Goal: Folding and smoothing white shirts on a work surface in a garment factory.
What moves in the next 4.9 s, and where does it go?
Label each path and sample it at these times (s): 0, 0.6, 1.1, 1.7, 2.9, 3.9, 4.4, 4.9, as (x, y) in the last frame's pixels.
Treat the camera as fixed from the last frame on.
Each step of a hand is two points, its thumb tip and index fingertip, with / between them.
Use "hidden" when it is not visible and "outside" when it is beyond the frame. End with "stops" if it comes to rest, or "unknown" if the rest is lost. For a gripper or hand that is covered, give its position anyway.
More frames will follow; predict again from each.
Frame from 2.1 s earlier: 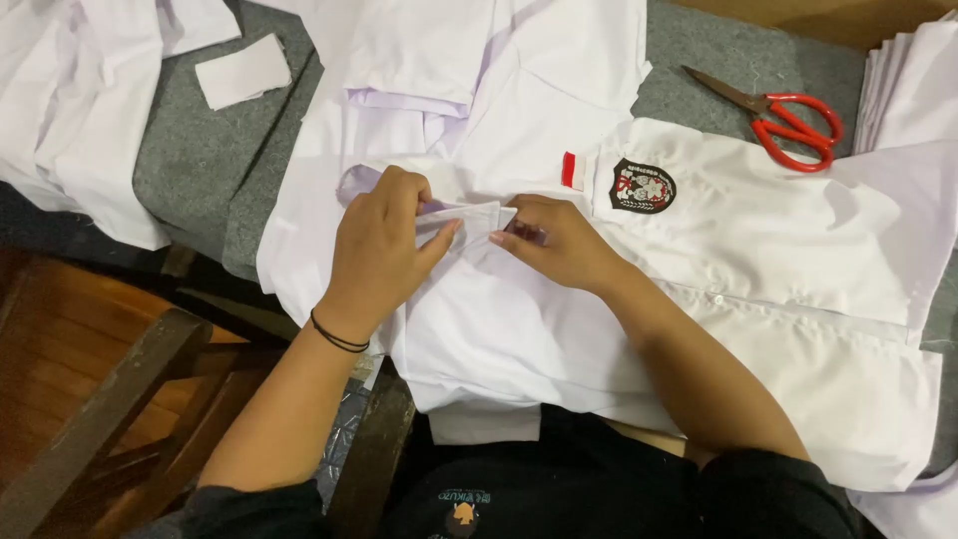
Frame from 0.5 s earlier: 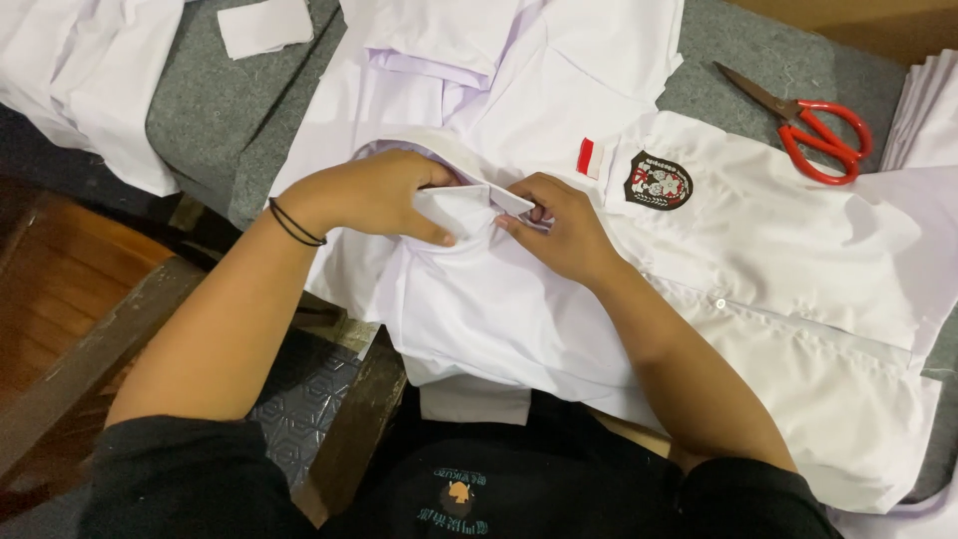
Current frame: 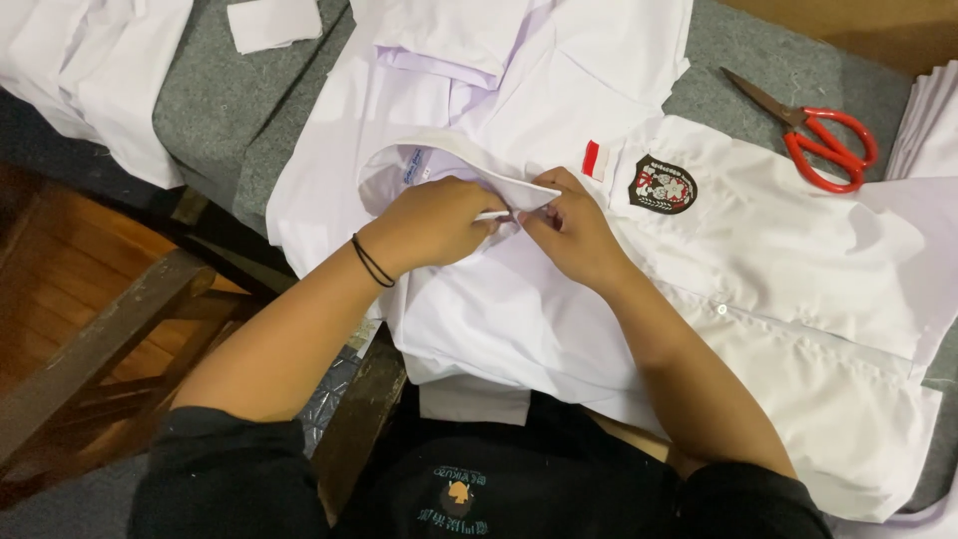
left hand: (495, 226)/(502, 222) (498, 235)/(487, 212) (500, 220)/(484, 195) (502, 216)/(489, 185) (475, 209)/(461, 197) (487, 212)/(481, 215) (463, 187)/(470, 216) (489, 207)/(494, 209)
right hand: (526, 217)/(523, 207) (515, 219)/(516, 218) (511, 213)/(515, 213) (514, 211)/(517, 211) (506, 217)/(515, 211) (509, 220)/(512, 226) (511, 217)/(511, 205) (523, 206)/(516, 204)

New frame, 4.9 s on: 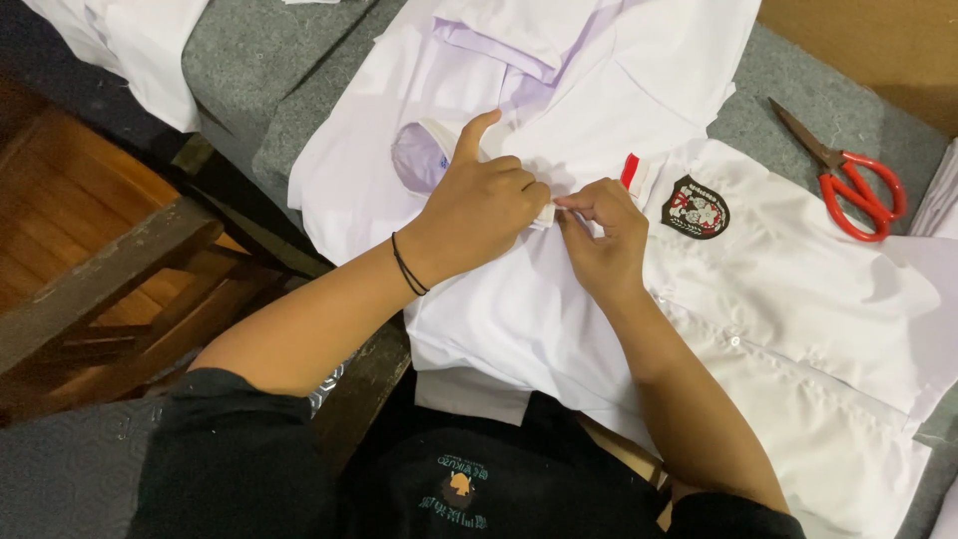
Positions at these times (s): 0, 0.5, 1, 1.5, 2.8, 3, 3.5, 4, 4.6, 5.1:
white shirt with crest and flag patch: (656, 279) (656, 278) (658, 278) (661, 279) (668, 284) (674, 283) (674, 272) (677, 259) (678, 257) (686, 256)
left hand: (530, 200)/(534, 203) (528, 194)/(535, 195) (529, 189)/(543, 197) (523, 180)/(543, 201) (465, 222)/(496, 215) (555, 278)/(545, 225) (614, 240)/(609, 232) (603, 225)/(601, 223) (596, 254)/(601, 238) (611, 223)/(620, 220)
right hand: (563, 205)/(558, 202) (561, 199)/(561, 211) (557, 205)/(555, 198) (550, 213)/(560, 202) (633, 261)/(616, 252) (646, 260)/(633, 254) (635, 256)/(630, 260) (604, 252)/(612, 245) (609, 249)/(613, 239) (661, 228)/(663, 233)

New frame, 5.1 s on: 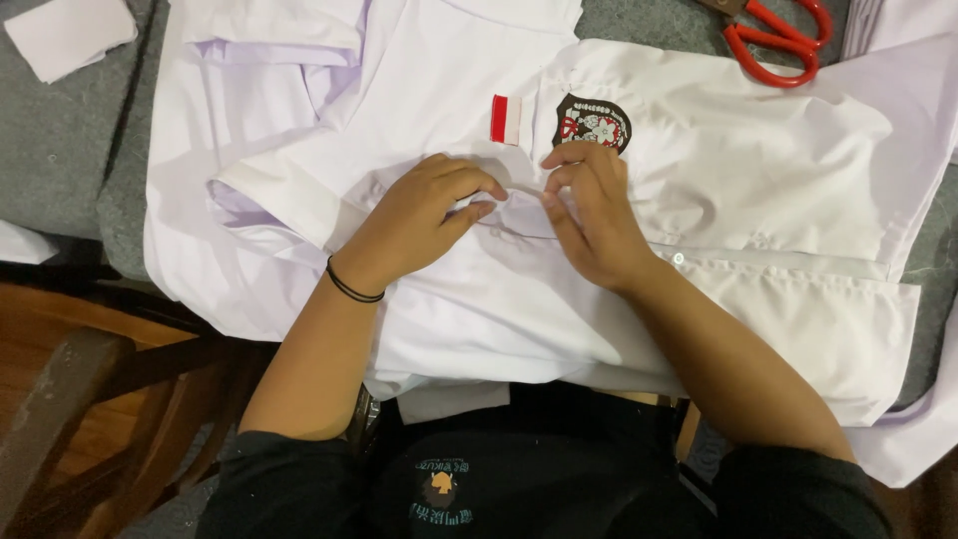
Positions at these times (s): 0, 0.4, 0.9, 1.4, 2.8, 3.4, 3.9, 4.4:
left hand: (491, 208)/(502, 197) (487, 208)/(490, 200) (493, 216)/(486, 221) (491, 213)/(480, 225) (492, 205)/(496, 221) stops
right hand: (546, 192)/(551, 197) (503, 241)/(516, 226) (504, 237)/(514, 236) (508, 233)/(517, 232) (515, 222)/(518, 223) (521, 223)/(516, 225) (519, 219)/(518, 214) (517, 222)/(512, 217)

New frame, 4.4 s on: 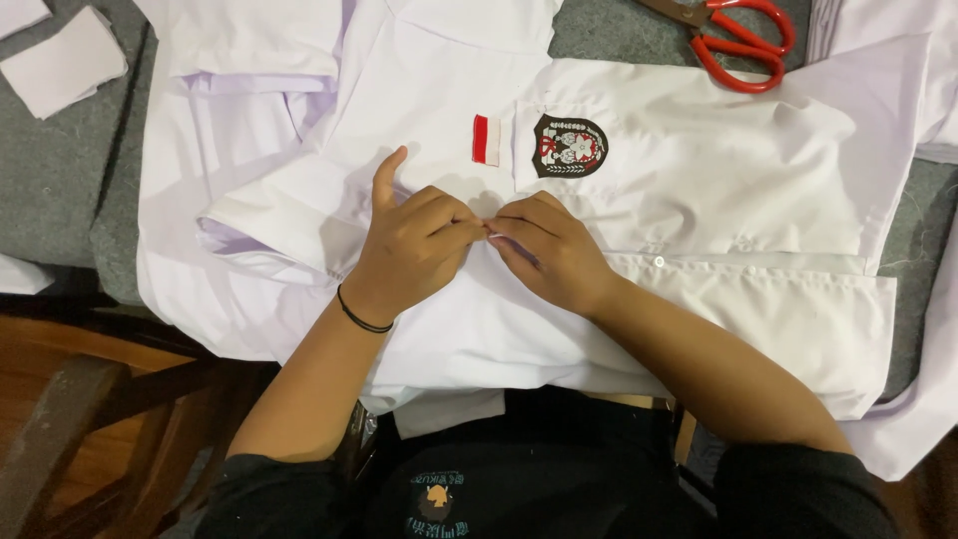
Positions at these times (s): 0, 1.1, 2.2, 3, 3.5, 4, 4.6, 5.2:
left hand: (480, 213)/(476, 233) (485, 251)/(468, 247) (483, 252)/(457, 254) (487, 261)/(483, 240) (556, 224)/(565, 220) (568, 217)/(569, 216) (564, 199)/(570, 199) (570, 226)/(575, 209)
right hand: (494, 234)/(489, 229) (526, 223)/(505, 202) (603, 14)/(605, 14) (575, 238)/(580, 231) (583, 267)/(585, 258) (587, 249)/(592, 238) (570, 217)/(572, 219) (656, 149)/(658, 137)

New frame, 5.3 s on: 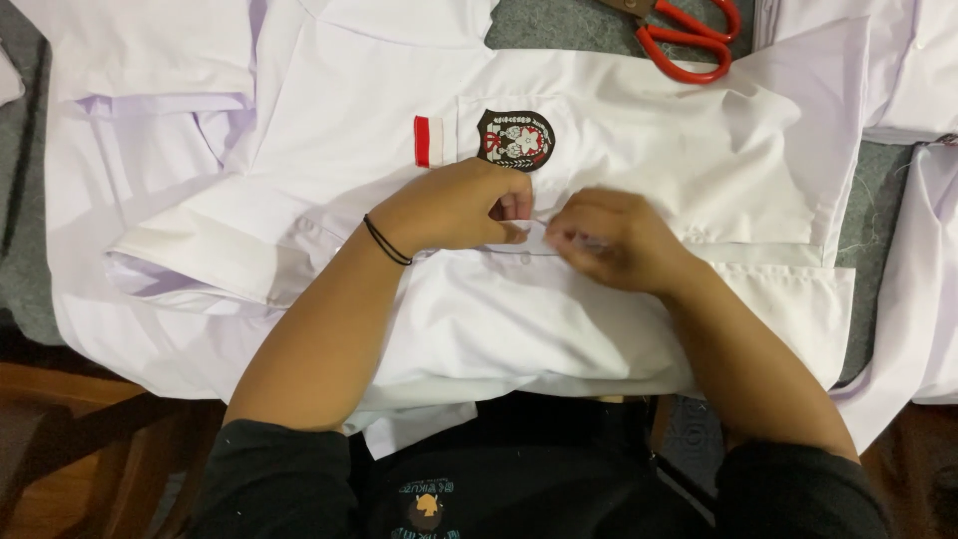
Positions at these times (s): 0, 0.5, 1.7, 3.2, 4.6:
white shirt with crest and flag patch: (515, 225) (514, 224) (513, 224) (521, 238) (519, 256)
left hand: (518, 243)/(520, 223) (518, 226)/(518, 221) (531, 232)/(535, 243) (526, 252)/(528, 249) (515, 260)/(526, 271)
right hand: (545, 235)/(550, 235) (521, 260)/(525, 250) (537, 255)/(544, 251) (547, 252)/(550, 253) (546, 255)/(552, 267)

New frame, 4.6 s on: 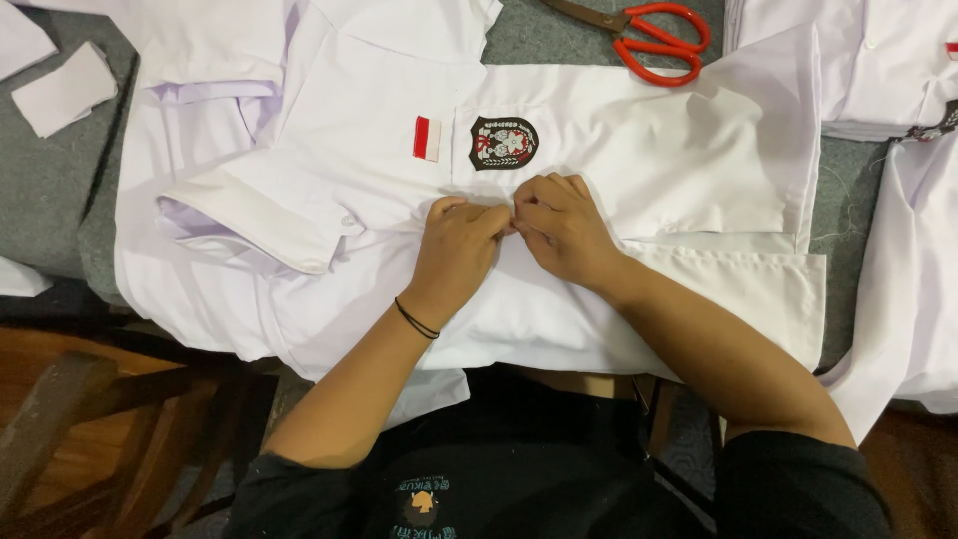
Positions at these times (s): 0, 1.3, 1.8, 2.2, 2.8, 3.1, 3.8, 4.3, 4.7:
left hand: (495, 225)/(504, 234) (598, 228)/(590, 231) (581, 220)/(594, 213) (597, 227)/(597, 225) (602, 235)/(604, 231) (605, 235)/(608, 229) (598, 240)/(605, 243) (595, 238)/(601, 243) (591, 237)/(599, 247)
right hand: (520, 219)/(524, 229) (612, 256)/(613, 242) (603, 261)/(606, 246) (614, 246)/(616, 237) (615, 242)/(617, 237) (615, 241)/(620, 239) (608, 243)/(614, 232) (613, 243)/(618, 247) (620, 239)/(625, 247)

